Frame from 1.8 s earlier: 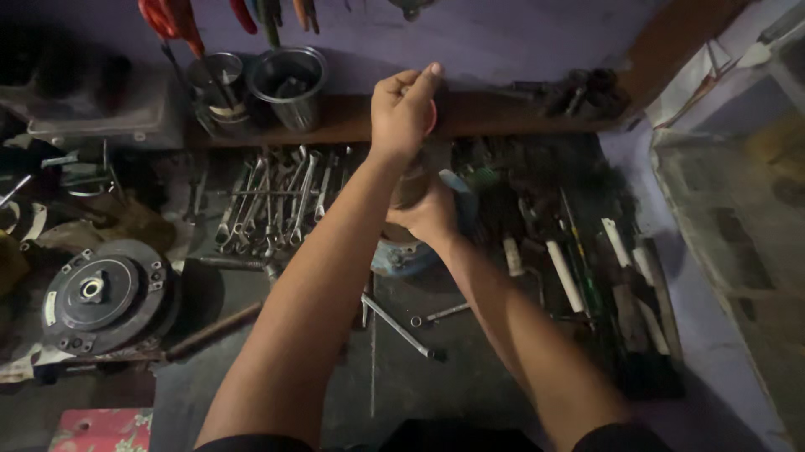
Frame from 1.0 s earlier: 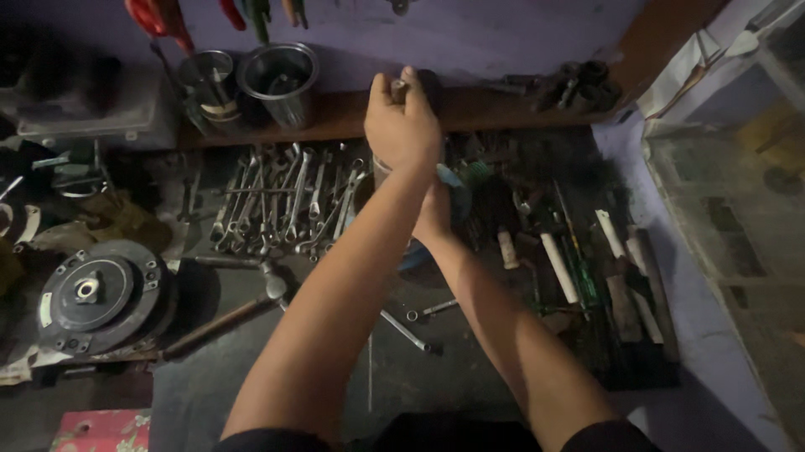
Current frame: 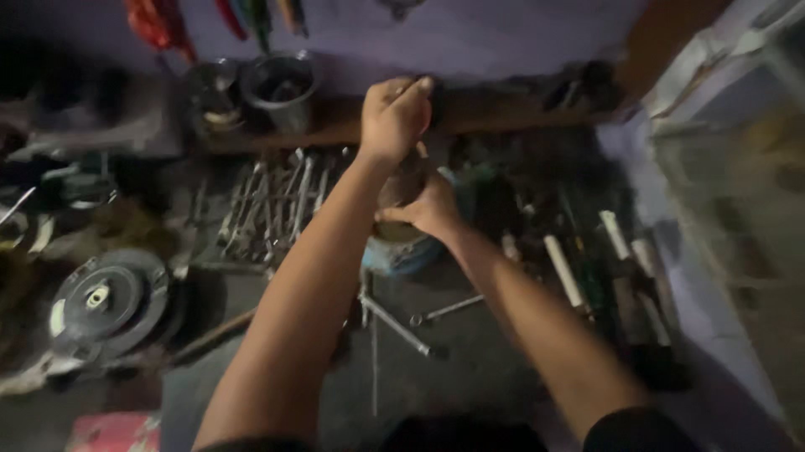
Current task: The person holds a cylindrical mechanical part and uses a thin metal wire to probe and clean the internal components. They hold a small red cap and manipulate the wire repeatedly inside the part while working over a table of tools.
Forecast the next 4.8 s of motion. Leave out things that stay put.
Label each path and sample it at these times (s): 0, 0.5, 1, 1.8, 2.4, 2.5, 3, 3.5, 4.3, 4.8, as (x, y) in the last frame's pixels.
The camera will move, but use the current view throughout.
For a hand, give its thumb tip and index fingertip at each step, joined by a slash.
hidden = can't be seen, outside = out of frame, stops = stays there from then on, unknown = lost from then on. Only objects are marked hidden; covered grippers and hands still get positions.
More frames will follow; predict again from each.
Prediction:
right hand: (378, 218)/(407, 151) (383, 204)/(412, 133) (381, 224)/(408, 171) (381, 177)/(413, 138) (383, 204)/(400, 172) (383, 194)/(397, 157) (381, 193)/(406, 140) (376, 206)/(406, 167) (400, 213)/(408, 177) (494, 190)/(468, 134)

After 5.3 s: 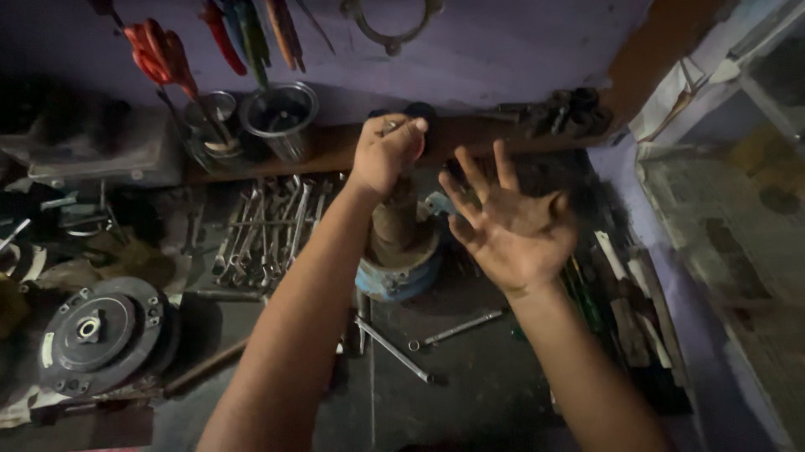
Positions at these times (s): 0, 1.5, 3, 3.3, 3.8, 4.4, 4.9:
small brown sandpaper piece: (525, 212) (428, 224) (421, 224) (422, 211) (420, 212) (416, 231) (416, 235)
right hand: (565, 203)/(497, 146) (415, 216)/(423, 193) (396, 232)/(407, 208) (390, 227)/(404, 188) (385, 225)/(404, 199) (391, 249)/(410, 210) (395, 245)/(415, 210)

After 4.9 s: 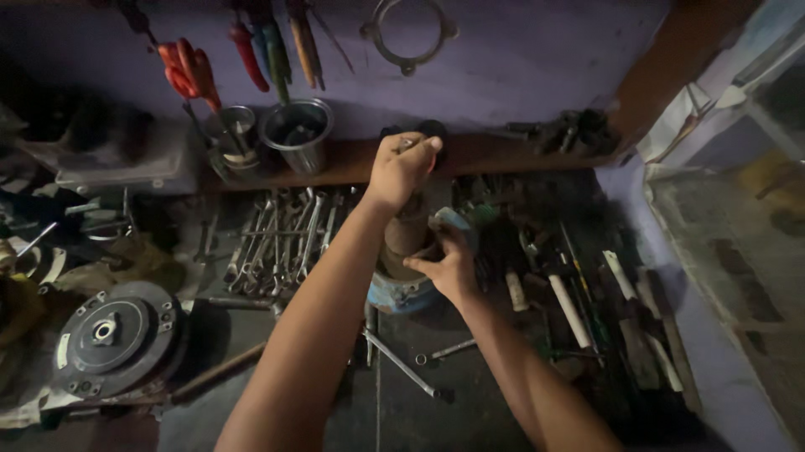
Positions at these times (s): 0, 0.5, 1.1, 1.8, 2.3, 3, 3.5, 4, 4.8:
right hand: (406, 261)/(428, 228) (406, 262)/(429, 227) (408, 262)/(431, 228) (414, 256)/(423, 246) (389, 267)/(411, 209) (382, 244)/(418, 202) (386, 251)/(419, 202) (386, 240)/(418, 179) (385, 249)/(418, 178)

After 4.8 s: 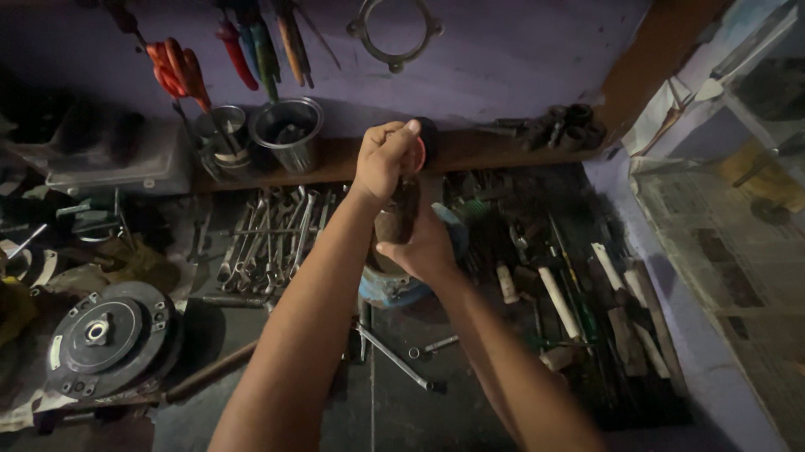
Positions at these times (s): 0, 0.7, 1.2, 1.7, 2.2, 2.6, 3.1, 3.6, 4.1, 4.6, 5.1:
right hand: (376, 244)/(407, 172) (380, 244)/(407, 181) (376, 237)/(398, 190) (380, 255)/(408, 197) (380, 266)/(396, 202) (379, 250)/(403, 192) (413, 218)/(424, 182) (403, 233)/(415, 205) (399, 240)/(421, 210) (393, 239)/(415, 200) (395, 243)/(402, 190)

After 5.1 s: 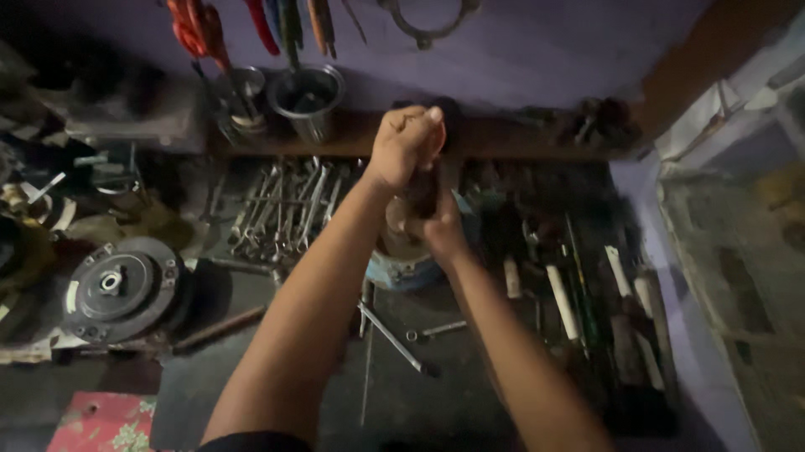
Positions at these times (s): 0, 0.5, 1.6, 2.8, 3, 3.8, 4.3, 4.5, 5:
left hand: (433, 112)/(424, 145) (435, 106)/(431, 138) (435, 108)/(426, 140) (415, 130)/(426, 126) (416, 133)/(417, 120) (416, 163)/(415, 134) (419, 211)/(413, 155) (416, 217)/(414, 134) (407, 213)/(405, 150)
right hand: (406, 225)/(418, 171) (386, 227)/(411, 188) (381, 225)/(405, 188) (379, 224)/(415, 179) (378, 224)/(416, 178) (377, 221)/(418, 175) (388, 207)/(420, 171) (388, 211)/(416, 172) (398, 219)/(424, 175)

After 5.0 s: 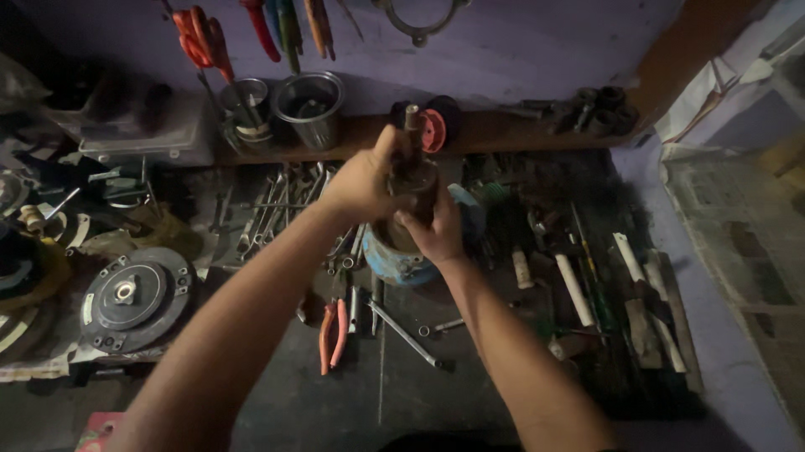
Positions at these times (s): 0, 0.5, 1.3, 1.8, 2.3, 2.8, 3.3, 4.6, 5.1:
left hand: (409, 204)/(404, 142) (415, 141)/(421, 113) (413, 157)/(429, 119) (432, 156)/(405, 134) (422, 159)/(421, 129) (418, 160)/(428, 115) (431, 149)/(402, 110) (424, 133)/(434, 117) (432, 135)/(407, 118)
right hand: (400, 211)/(424, 167) (394, 212)/(421, 170) (394, 211)/(421, 171) (398, 208)/(432, 164) (394, 210)/(416, 174) (390, 216)/(413, 180) (386, 218)/(415, 177) stops

